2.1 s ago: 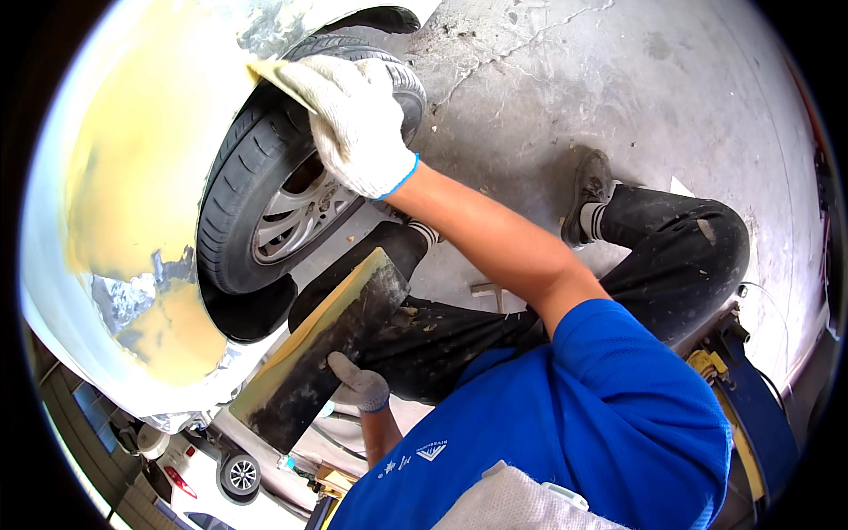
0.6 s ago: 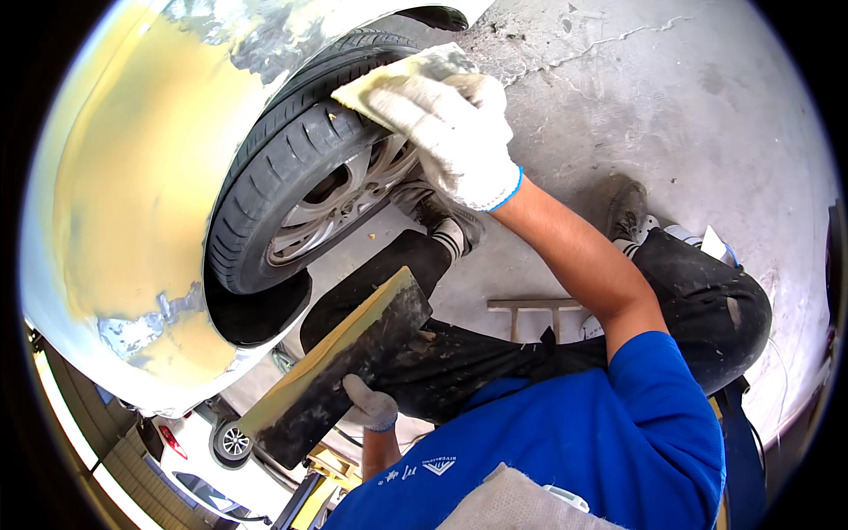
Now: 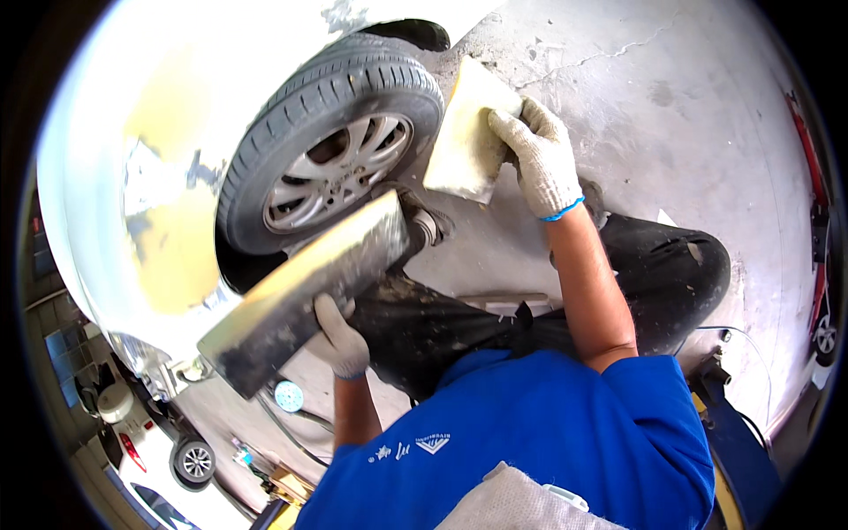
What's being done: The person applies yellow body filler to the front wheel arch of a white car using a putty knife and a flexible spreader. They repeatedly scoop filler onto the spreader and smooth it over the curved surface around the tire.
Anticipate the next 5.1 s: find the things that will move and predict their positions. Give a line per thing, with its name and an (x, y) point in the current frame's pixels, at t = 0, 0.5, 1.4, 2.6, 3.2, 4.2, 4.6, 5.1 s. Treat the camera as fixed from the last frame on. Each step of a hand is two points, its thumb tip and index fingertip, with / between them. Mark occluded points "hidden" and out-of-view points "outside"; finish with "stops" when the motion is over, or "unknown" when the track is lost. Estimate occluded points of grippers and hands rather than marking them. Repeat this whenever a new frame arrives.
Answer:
long flexible metal spreader blade: (307, 294) (323, 297) (334, 319) (429, 287) (360, 285) (477, 248) (519, 256) (364, 267)
small filler-coated spreader: (470, 130) (494, 206) (524, 227) (492, 257) (559, 210) (545, 214) (538, 213) (570, 223)
left hand: (319, 297)/(301, 280) (339, 320)/(297, 284) (349, 333)/(326, 301) (482, 330)/(482, 317) (407, 306)/(413, 288) (511, 300)/(515, 303) (537, 309)/(521, 312) (392, 295)/(398, 270)
right hand: (494, 115)/(488, 115) (510, 188)/(506, 185) (539, 203)/(534, 201) (500, 240)/(491, 223) (573, 189)/(555, 172) (562, 195)/(547, 175) (556, 193)/(542, 168) (586, 204)/(572, 194)

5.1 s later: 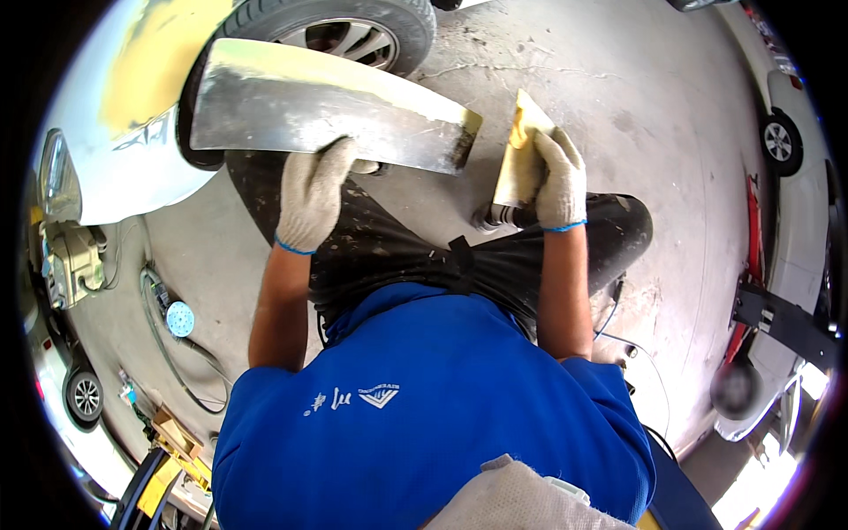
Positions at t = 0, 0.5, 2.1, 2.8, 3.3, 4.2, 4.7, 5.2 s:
long flexible metal spreader blade: (331, 110) (420, 139) (438, 212) (416, 170) (428, 166) (427, 135) (475, 103) (444, 171)
small filler-coated spreader: (523, 151) (480, 147) (533, 101) (489, 94) (441, 114) (509, 118) (442, 194) (567, 110)
left hand: (347, 143)/(359, 128) (434, 195)/(425, 195) (452, 202)/(481, 224) (484, 106)/(502, 134) (484, 74)/(518, 103) (466, 106)/(475, 127) (444, 116)/(464, 136) (459, 130)/(458, 145)
right hand: (542, 137)/(531, 128) (496, 125)/(484, 119) (553, 86)/(559, 63) (512, 72)/(516, 39) (474, 99)/(477, 58) (537, 98)/(541, 66) (437, 166)/(423, 128) (574, 88)/(566, 66)

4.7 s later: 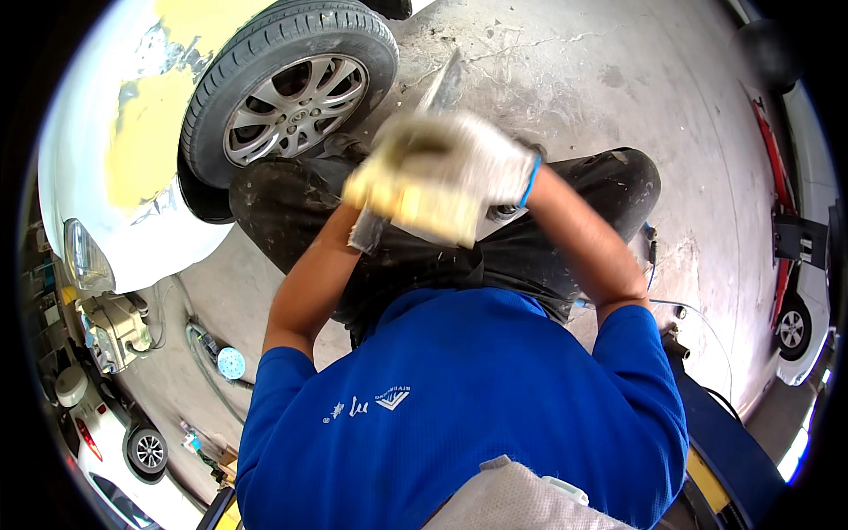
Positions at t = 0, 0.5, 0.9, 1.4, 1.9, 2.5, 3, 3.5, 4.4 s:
long flexible metal spreader blade: (435, 101) (426, 174) (403, 114) (393, 113) (410, 127) (380, 118) (331, 114) (335, 116) (335, 124)
small filler-coated spreader: (417, 196) (527, 79) (483, 190) (502, 138) (475, 109) (486, 74) (509, 92) (496, 84) (498, 87)
left hand: (408, 122)/(435, 135) (425, 131)/(434, 145) (373, 76)/(386, 81) (429, 142)/(430, 138) (427, 154)/(426, 148) (397, 139)/(397, 134) (324, 129)/(313, 108) (346, 133)/(328, 112) (355, 141)/(339, 119)
right hand: (404, 172)/(383, 141) (524, 54)/(512, 36) (490, 166)/(479, 131) (520, 126)/(532, 108) (476, 89)/(464, 83) (487, 43)/(475, 32) (525, 76)/(542, 57) (518, 69)/(536, 48) (517, 72)/(537, 54)

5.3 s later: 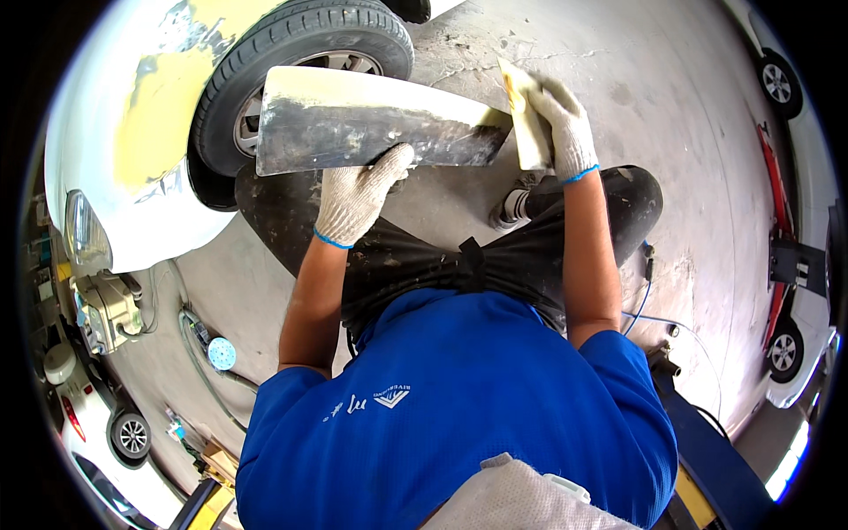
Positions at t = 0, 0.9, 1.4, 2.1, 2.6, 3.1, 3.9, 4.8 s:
long flexible metal spreader blade: (378, 122) (403, 140) (389, 159) (371, 196) (395, 189) (409, 99) (427, 120) (420, 116)
small filler-coated spreader: (527, 117) (471, 126) (486, 62) (390, 153) (470, 83) (397, 211) (441, 181) (524, 74)
left hand: (406, 151)/(403, 143) (402, 178)/(395, 169) (400, 140)/(435, 145) (403, 120)/(417, 127) (423, 150)/(455, 173) (391, 113)/(404, 128) (403, 84)/(394, 104) (400, 122)/(397, 121)
right hand: (535, 96)/(529, 77) (455, 115)/(426, 115) (498, 39)/(500, 19) (410, 140)/(405, 94) (483, 70)/(494, 38) (416, 196)/(406, 153) (457, 176)/(451, 138) (537, 63)/(526, 50)

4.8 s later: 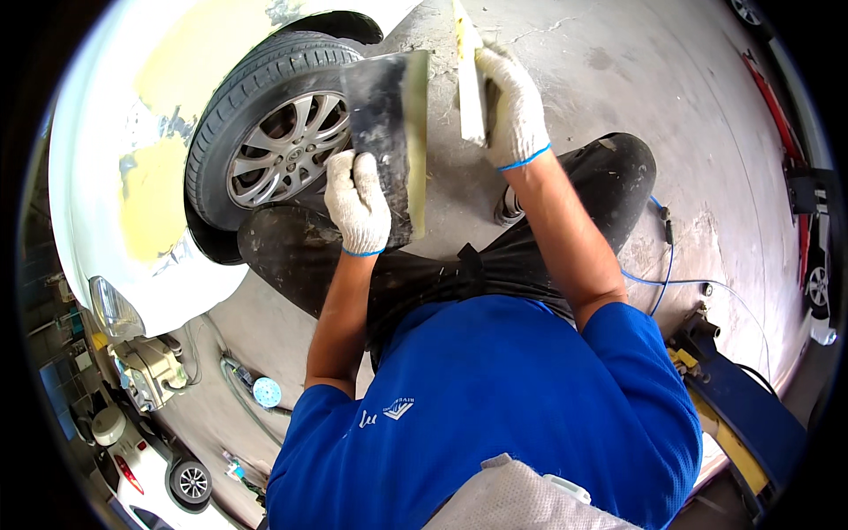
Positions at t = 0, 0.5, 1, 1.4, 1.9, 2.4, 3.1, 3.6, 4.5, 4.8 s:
long flexible metal spreader blade: (390, 139) (353, 144) (403, 152) (373, 125) (393, 121) (394, 118) (373, 114) stops
small filler-coated spreader: (470, 73) (494, 153) (467, 90) (689, 139) (611, 247) (616, 218) (624, 122) (481, 115) (432, 83) (401, 82)
triangular putty knife with handle: hidden hidden hidden hidden (622, 172) (622, 172) outside (300, 93) (365, 111) (386, 120)
left hand: (362, 155)/(360, 154) (363, 162)/(363, 157) (405, 172)/(401, 166) (363, 126)/(365, 133) (365, 121)/(363, 124) (377, 145)/(375, 148) (525, 86)/(526, 68) (352, 126)/(362, 120) (398, 160)/(402, 160) (408, 167)/(411, 167)
right hand: (479, 59)/(467, 47) (501, 135)/(498, 123) (467, 58)/(456, 51) (702, 128)/(708, 119) (624, 245)/(622, 242) (591, 233)/(587, 222) (658, 115)/(639, 90) (498, 105)/(486, 83) (452, 73)/(424, 60) (421, 79)/(393, 65)

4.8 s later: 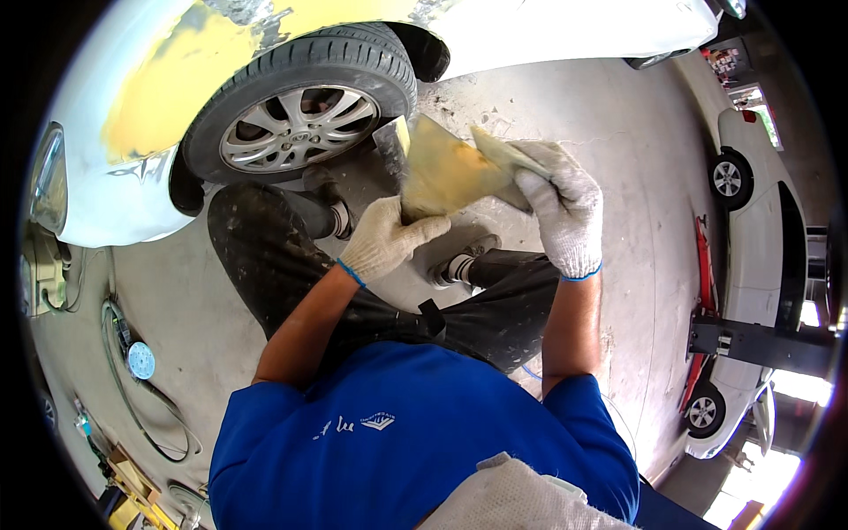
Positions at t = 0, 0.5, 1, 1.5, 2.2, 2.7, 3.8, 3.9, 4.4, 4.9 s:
small filler-coated spreader: (510, 166) (513, 165) (541, 173) (546, 181) (552, 174) (560, 177) (539, 178) (536, 179) (543, 177) (544, 174)
triangular putty knife with handle: (444, 172) (450, 183) (450, 186) (443, 172) (460, 192) (462, 193) (466, 199) (463, 194) (464, 191) (469, 186)
left hand: (447, 224)/(439, 222) (457, 234)/(448, 231) (448, 227)/(436, 238) (448, 230)/(434, 239) (455, 243)/(444, 244) (454, 243)/(446, 241) (462, 251)/(455, 244) (463, 247)/(455, 241) (463, 245)/(450, 245) (469, 241)/(457, 241)
right hand: (525, 174)/(514, 150) (528, 175)/(523, 147) (553, 179)/(550, 152) (555, 185)/(552, 161) (572, 177)/(568, 151) (580, 182)/(576, 155) (557, 183)/(550, 157) (555, 183)/(548, 159) (557, 187)/(555, 160) (562, 179)/(557, 155)

